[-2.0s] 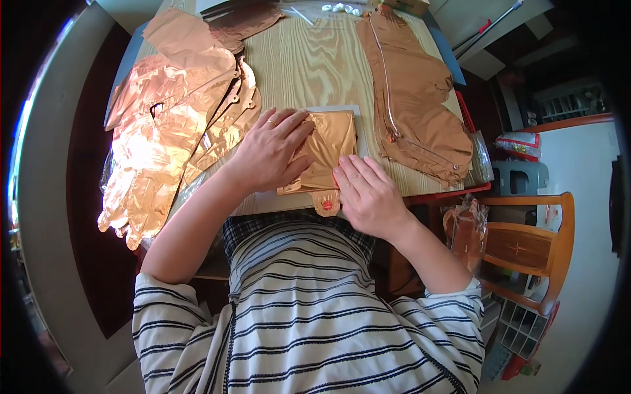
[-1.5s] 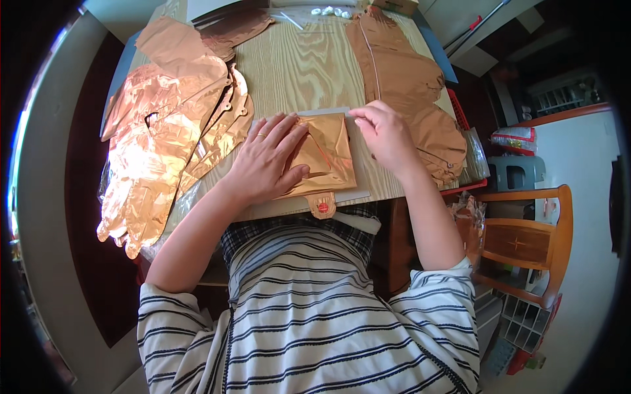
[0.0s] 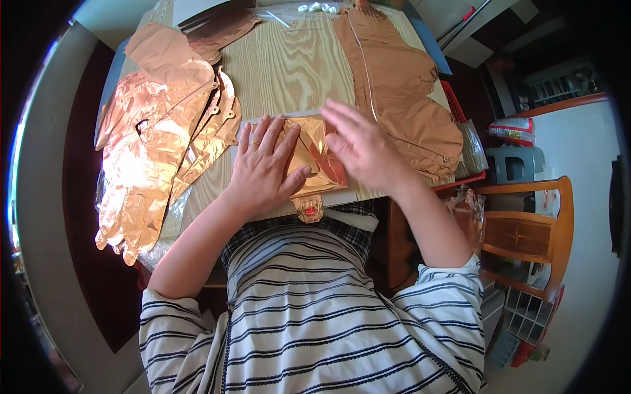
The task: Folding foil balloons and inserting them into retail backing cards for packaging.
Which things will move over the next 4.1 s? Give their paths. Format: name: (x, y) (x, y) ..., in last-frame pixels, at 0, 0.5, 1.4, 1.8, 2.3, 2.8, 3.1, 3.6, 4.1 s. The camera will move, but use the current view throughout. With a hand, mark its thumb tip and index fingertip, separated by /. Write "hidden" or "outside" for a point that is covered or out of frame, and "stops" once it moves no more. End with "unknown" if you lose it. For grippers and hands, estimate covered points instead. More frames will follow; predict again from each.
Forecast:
folded copper foil balloon: (304, 158) (296, 160) (297, 166) (299, 165) (299, 165) (294, 163) (293, 163) (293, 157) (288, 154)
left hand: (308, 170)/(293, 126) (320, 152)/(327, 122) (317, 121)/(314, 112) (319, 117)/(314, 111) (329, 117)/(307, 105) (330, 119)/(302, 111) (323, 114)/(297, 111) (282, 121)/(271, 112) (278, 175)/(278, 151)
right hand: (328, 146)/(326, 114) (344, 192)/(340, 174) (345, 192)/(346, 177) (346, 197)/(346, 180) (345, 196)/(345, 179) (328, 155)/(333, 142) (320, 150)/(327, 126) (315, 146)/(324, 117) (303, 153)/(320, 117)

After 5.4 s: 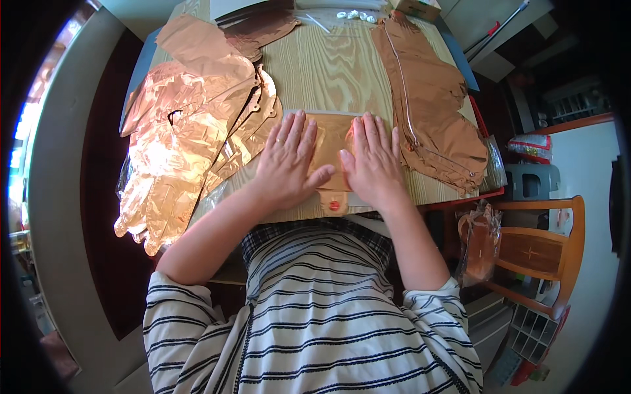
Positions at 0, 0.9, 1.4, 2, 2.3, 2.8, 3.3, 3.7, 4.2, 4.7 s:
folded copper foil balloon: (329, 154) (338, 152) (335, 151) (327, 147) (328, 149) (337, 150) (337, 151) (340, 144) (344, 156) (343, 151)
small white ribbon coil: (371, 19) (371, 19) (371, 19) (371, 19) (371, 19) (372, 19) (383, 34) (357, 215) hidden hidden
left hand: (329, 167)/(309, 121) (333, 161)/(319, 120) (315, 190)/(318, 143) (302, 185)/(317, 171) (303, 180)/(313, 163) (308, 180)/(316, 164) (307, 178)/(315, 165) (301, 158)/(310, 146) (304, 160)/(312, 150) (306, 155)/(312, 144)

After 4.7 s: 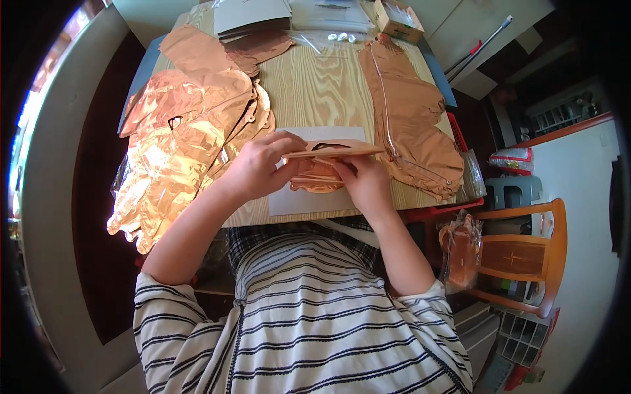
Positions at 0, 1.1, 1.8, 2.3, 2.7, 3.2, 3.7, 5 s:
folded copper foil balloon: (328, 161) (322, 173) (320, 171) (339, 207) (337, 209) (322, 215) (324, 212) (404, 136)
grey backing card: (318, 170) (318, 170) (318, 170) (333, 205) (335, 209) (319, 212) (321, 207) (396, 138)
left hand: (295, 162)/(301, 153) (299, 218)/(295, 143) (308, 191)/(304, 137) (330, 230)/(314, 176) (319, 179)/(310, 153) (297, 175)/(304, 167) (229, 250)/(231, 252) (320, 20)/(317, 18)
right hand: (340, 170)/(339, 161) (329, 161)/(337, 130) (334, 161)/(346, 134) (357, 238)/(342, 233) (346, 229)/(341, 222) (336, 237)/(333, 229) (342, 236)/(341, 228) (415, 158)/(417, 149)

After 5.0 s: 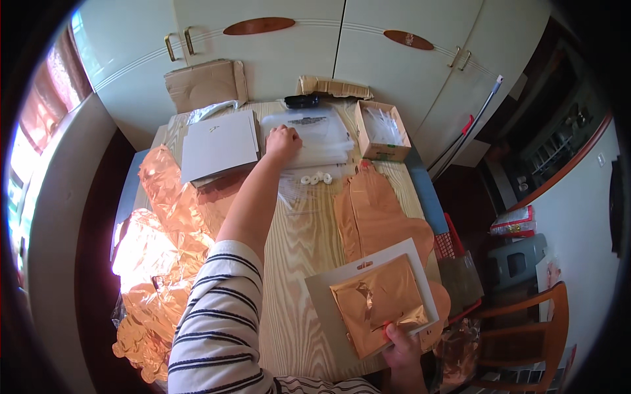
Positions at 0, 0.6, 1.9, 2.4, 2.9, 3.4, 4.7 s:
folded copper foil balloon: (381, 303) (390, 313) (310, 378) (314, 381) (312, 373) (313, 371) (297, 387)
grey backing card: (374, 301) (384, 311) (308, 381) (310, 384) (309, 376) (311, 374) (292, 391)
clear plastic bag with warning text: (311, 136) (317, 140) (291, 332) (292, 330) (291, 333) (296, 327) (276, 347)
left hand: (301, 144)/(298, 140) (305, 119)/(299, 119) (263, 356)/(264, 351) (271, 353)/(266, 348) (276, 362)/(268, 359) (266, 361)/(264, 354) (255, 380)/(262, 363)
right hand: (388, 329)/(393, 315) (397, 336)/(403, 322) (321, 393)/(318, 393) outside/(318, 393) (318, 390)/(318, 382) (319, 389)/(318, 379) outside

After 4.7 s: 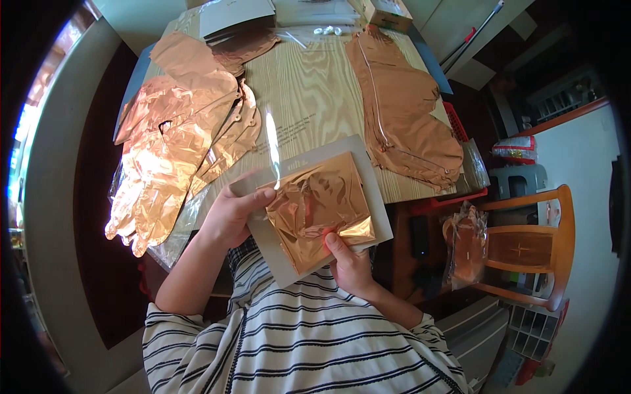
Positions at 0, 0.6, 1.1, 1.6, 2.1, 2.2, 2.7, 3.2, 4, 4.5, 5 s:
folded copper foil balloon: (317, 210) (309, 219) (304, 215) (303, 229) (316, 257) (317, 256) (312, 235) (311, 203) (310, 189) (315, 190) (308, 194)
grey backing card: (314, 209) (306, 217) (302, 213) (301, 227) (313, 251) (313, 249) (308, 232) (308, 212) (306, 197) (315, 194) (306, 196)
clear plastic bag with warning text: (296, 144) (286, 150) (284, 161) (296, 187) (314, 225) (313, 237) (308, 228) (308, 212) (306, 197) (315, 194) (306, 196)
left hand: (271, 190)/(278, 175) (244, 205)/(265, 162) (234, 208)/(264, 195) (265, 222)/(273, 209) (271, 259)/(284, 253) (267, 272)/(281, 266) (274, 287)/(275, 252) (278, 263)/(246, 213) (306, 203)/(282, 161) (321, 171)/(303, 132) (294, 149)/(289, 152)
right hand: (328, 237)/(325, 233) (321, 246)/(319, 234) (321, 241)/(317, 232) (355, 255)/(337, 240) (375, 229)/(363, 223) (374, 242)/(362, 236) (360, 254)/(360, 229) (345, 265)/(371, 212) (341, 241)/(325, 236) (332, 237)/(318, 237) (331, 241)/(319, 240)

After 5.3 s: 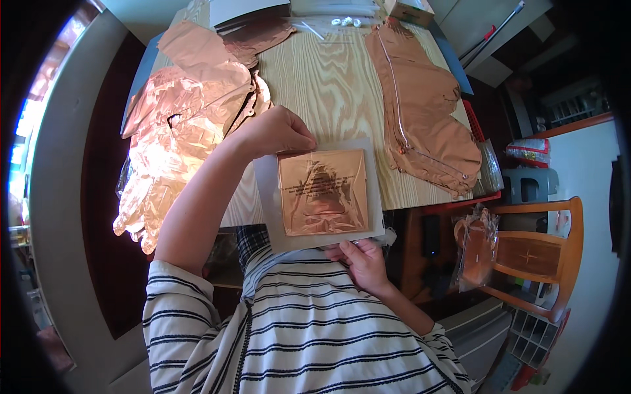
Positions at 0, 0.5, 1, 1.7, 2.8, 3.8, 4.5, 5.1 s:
left hand: (312, 146)/(305, 147) (304, 141)/(305, 140) (304, 142)/(304, 134) (307, 142)/(304, 144) (306, 139)/(306, 130) (308, 132)/(311, 120) (314, 161)/(310, 129) (320, 230)/(321, 183)

